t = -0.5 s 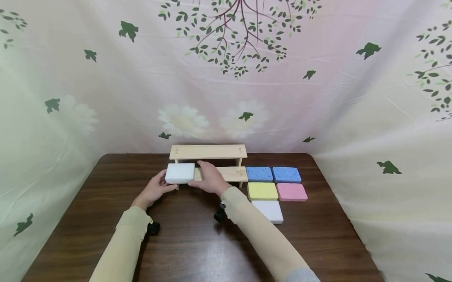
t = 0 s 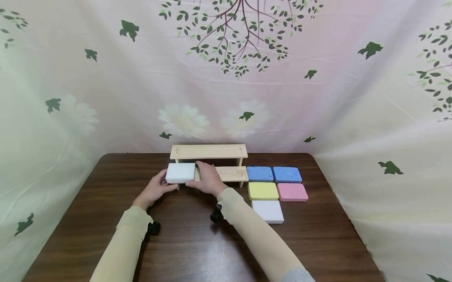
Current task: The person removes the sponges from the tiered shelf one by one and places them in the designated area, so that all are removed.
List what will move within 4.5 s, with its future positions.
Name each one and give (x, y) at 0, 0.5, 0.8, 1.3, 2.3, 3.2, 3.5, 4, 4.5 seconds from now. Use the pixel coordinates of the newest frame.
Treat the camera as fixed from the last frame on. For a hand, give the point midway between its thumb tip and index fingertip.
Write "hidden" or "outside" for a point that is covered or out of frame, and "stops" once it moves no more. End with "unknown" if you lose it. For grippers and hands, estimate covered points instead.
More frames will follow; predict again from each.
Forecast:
white rectangular sponge: (180, 172) (181, 172) (183, 172) (184, 173) (189, 175) (203, 179) (208, 181) (217, 183) (227, 185)
right hand: (192, 173) (193, 173) (194, 172) (195, 172) (201, 176) (216, 180) (221, 181) (230, 183) (240, 186)

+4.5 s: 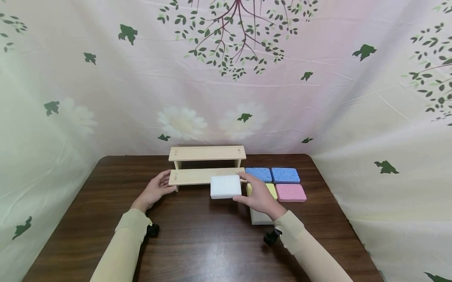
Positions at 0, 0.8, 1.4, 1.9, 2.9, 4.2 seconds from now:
white rectangular sponge: (225, 186) (242, 188) (255, 191) (268, 191) (289, 200) (298, 212)
right hand: (238, 187) (254, 190) (269, 192) (282, 194) (303, 202) (312, 214)

